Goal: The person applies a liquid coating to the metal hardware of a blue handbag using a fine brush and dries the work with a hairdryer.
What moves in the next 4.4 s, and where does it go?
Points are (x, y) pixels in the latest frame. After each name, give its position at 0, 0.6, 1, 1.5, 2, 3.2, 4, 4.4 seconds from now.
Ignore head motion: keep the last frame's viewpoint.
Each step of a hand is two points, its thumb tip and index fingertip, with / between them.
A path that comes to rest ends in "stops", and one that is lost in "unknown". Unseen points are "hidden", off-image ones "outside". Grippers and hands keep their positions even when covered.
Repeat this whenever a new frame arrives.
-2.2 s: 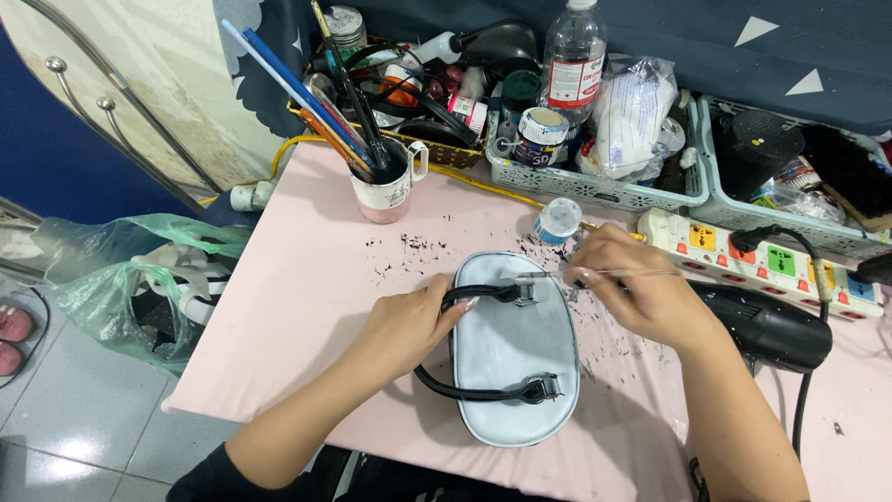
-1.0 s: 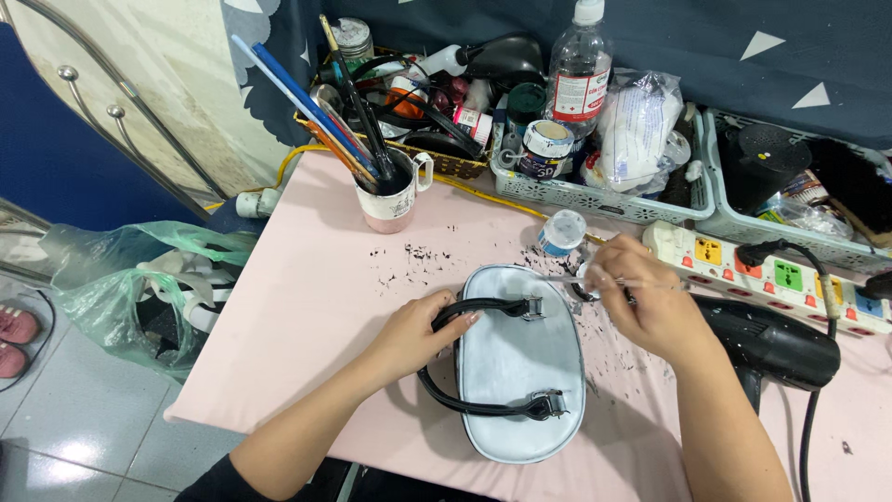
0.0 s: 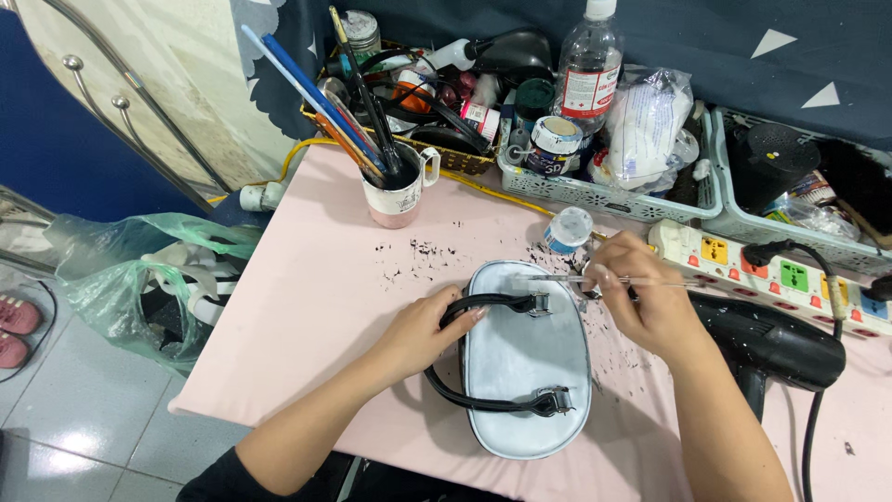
fine clear-handled paintbrush: (613, 280) (596, 283) (597, 281) (603, 258) (590, 245) (615, 271) (611, 278) (602, 288)
left hand: (480, 314)/(462, 316) (481, 317)/(462, 318) (480, 314)/(462, 318) (482, 317)/(462, 321) (483, 317)/(460, 319) (467, 299)/(457, 332) (472, 311)/(465, 338) (473, 311)/(466, 338)
right hand: (592, 273)/(596, 279) (584, 274)/(584, 275) (584, 273)/(591, 277) (600, 245)/(604, 257) (583, 234)/(588, 249) (606, 250)/(605, 271) (595, 260)/(596, 279) (578, 269)/(581, 285)

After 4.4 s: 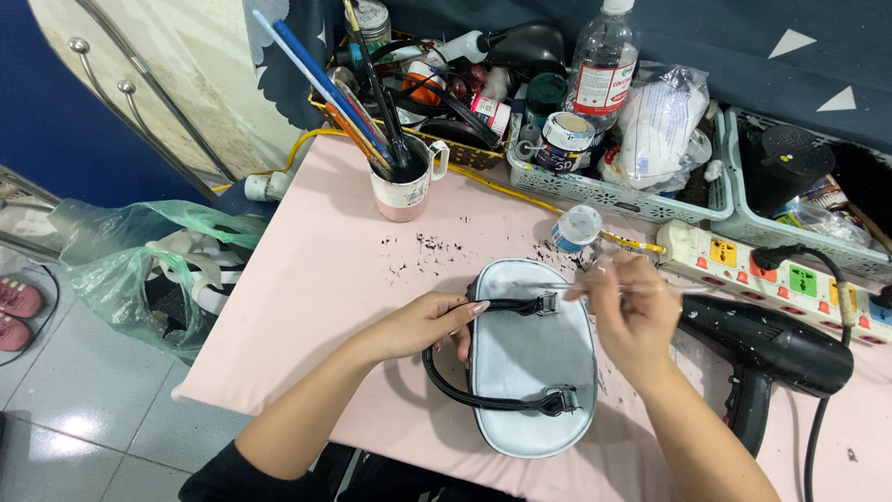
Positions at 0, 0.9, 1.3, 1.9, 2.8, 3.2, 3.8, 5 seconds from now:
fine clear-handled paintbrush: (613, 289) (601, 290) (629, 284) (686, 286) (685, 326) (696, 355) (717, 397) (636, 375)
right hand: (589, 268)/(592, 285) (602, 268)/(604, 288) (616, 263)/(619, 279) (672, 261)/(675, 287) (677, 300)/(679, 325) (681, 322)/(684, 351) (717, 362)/(704, 387) (739, 395)/(751, 398)

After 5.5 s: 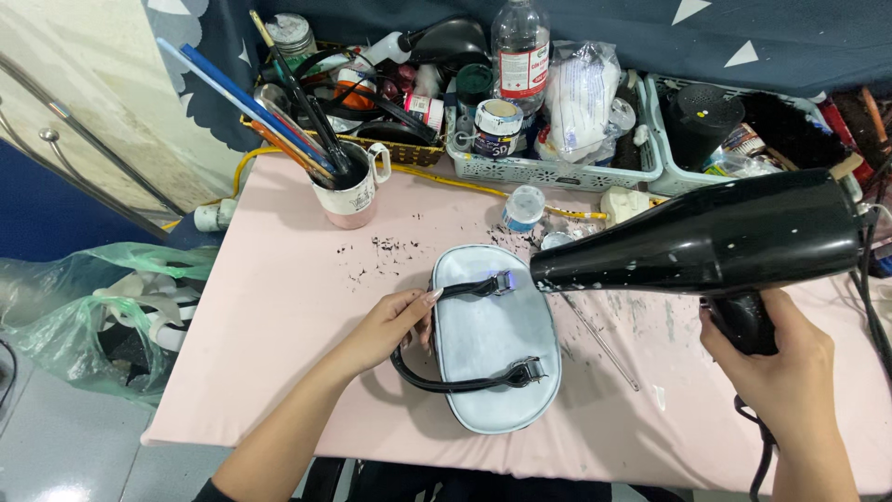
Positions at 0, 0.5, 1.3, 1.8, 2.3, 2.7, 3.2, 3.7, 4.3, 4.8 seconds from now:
black hairdryer: (732, 237) (750, 265) (711, 266) (739, 256) (704, 241) (702, 243) (695, 236) (698, 240) (693, 231) (677, 186)
right hand: (706, 322)/(735, 290) (725, 327)/(754, 308) (696, 319)/(730, 313) (729, 318)/(755, 300) (705, 304)/(731, 286) (706, 306)/(733, 292) (702, 301)/(726, 285) (707, 304)/(730, 281) (706, 297)/(728, 263) (684, 257)/(711, 222)

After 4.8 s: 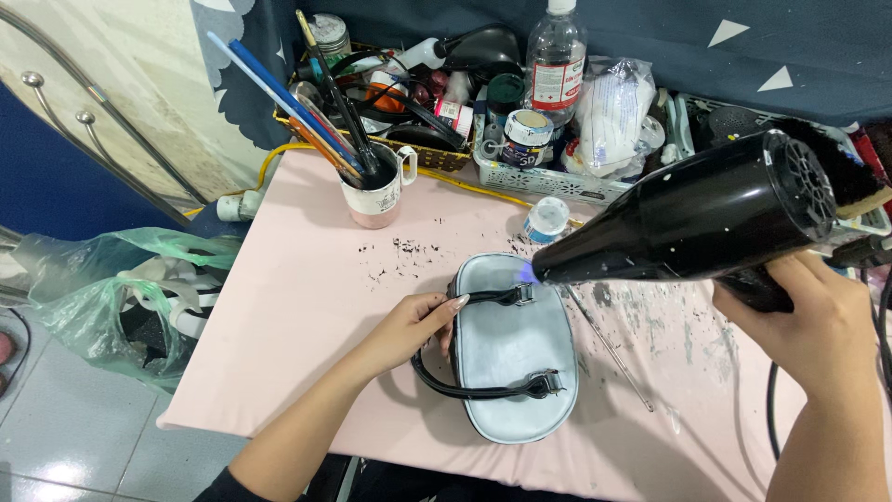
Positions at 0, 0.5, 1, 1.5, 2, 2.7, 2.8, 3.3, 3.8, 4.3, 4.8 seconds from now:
light blue handbag with black handles: (513, 349) (512, 348) (511, 349) (513, 349) (513, 353) (511, 351) (510, 351) (512, 349) (509, 346) (507, 355) (501, 263)
fine clear-handled paintbrush: (610, 350) (610, 350) (610, 350) (610, 350) (610, 350) (610, 350) (610, 350) (610, 350) (615, 350) (635, 349) (704, 293)
black hairdryer: (714, 213) (686, 192) (624, 178) (733, 224) (628, 203) (780, 274) (763, 289) (738, 316) stops
left hand: (456, 304)/(450, 329) (456, 305)/(450, 333) (454, 304)/(450, 331) (454, 307)/(449, 333) (453, 306)/(452, 333) (448, 306)/(450, 330) (446, 305)/(455, 328) (466, 313)/(447, 285) (484, 256)/(477, 269) (474, 267)/(470, 253) (420, 237)/(399, 204)
right hand: (717, 285)/(747, 252) (695, 265)/(721, 234) (641, 259)/(659, 215) (737, 297)/(762, 263) (651, 277)/(669, 237) (759, 348)/(783, 324) (739, 359)/(753, 352) (733, 371)/(789, 356) (619, 374)/(635, 357) (639, 364)/(633, 346) (706, 335)/(694, 326)

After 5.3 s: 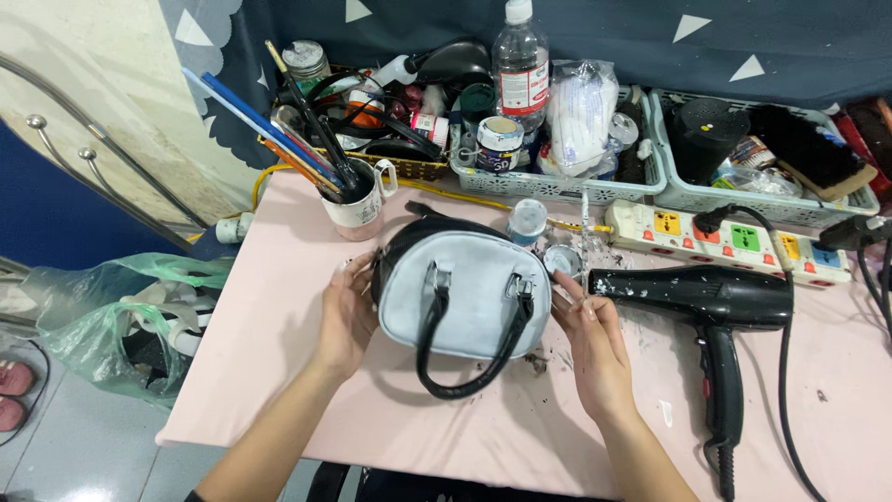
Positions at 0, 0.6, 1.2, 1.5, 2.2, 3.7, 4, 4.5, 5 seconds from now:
light blue handbag with black handles: (460, 290) (447, 324) stops
fine clear-handled paintbrush: (585, 258) (673, 239) (651, 267) (594, 250) (585, 224) (616, 273) (601, 272) (610, 272) (611, 271)
left hand: (339, 272)/(375, 254) (404, 263)/(416, 285) (403, 263)/(425, 280) (402, 265)/(424, 282) stops
right hand: (584, 309)/(576, 311) (666, 297)/(672, 280) (656, 258)/(652, 250) (577, 245)/(581, 234) (582, 225)/(581, 219) (625, 261)/(630, 273) (609, 265)/(614, 272) (620, 262)/(624, 271) (623, 260)/(625, 271)

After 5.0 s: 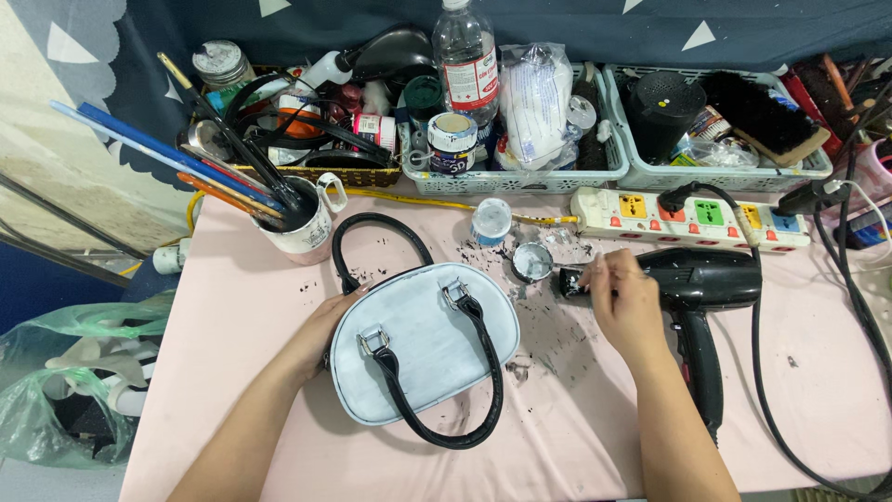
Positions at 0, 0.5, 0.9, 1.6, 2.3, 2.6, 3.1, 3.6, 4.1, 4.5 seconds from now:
light blue handbag with black handles: (422, 342) (424, 342) (424, 343) (431, 348) (436, 357) stops
fine clear-handled paintbrush: (584, 272) (591, 273) (612, 275) (663, 260) (557, 311) (566, 306) (602, 293) (566, 309) (561, 300) (540, 302)
left hand: (364, 287)/(385, 308) (363, 288)/(386, 306) (363, 288)/(387, 307) (366, 294)/(388, 313) (375, 301)/(388, 321) stops
right hand: (596, 261)/(599, 271) (604, 259)/(610, 272) (627, 251)/(628, 269) (677, 256)/(666, 263) (575, 309)/(582, 309) (576, 302)/(579, 302) (609, 290)/(616, 289) (577, 305)/(579, 304) (563, 297)/(568, 295) (559, 296)/(562, 294)

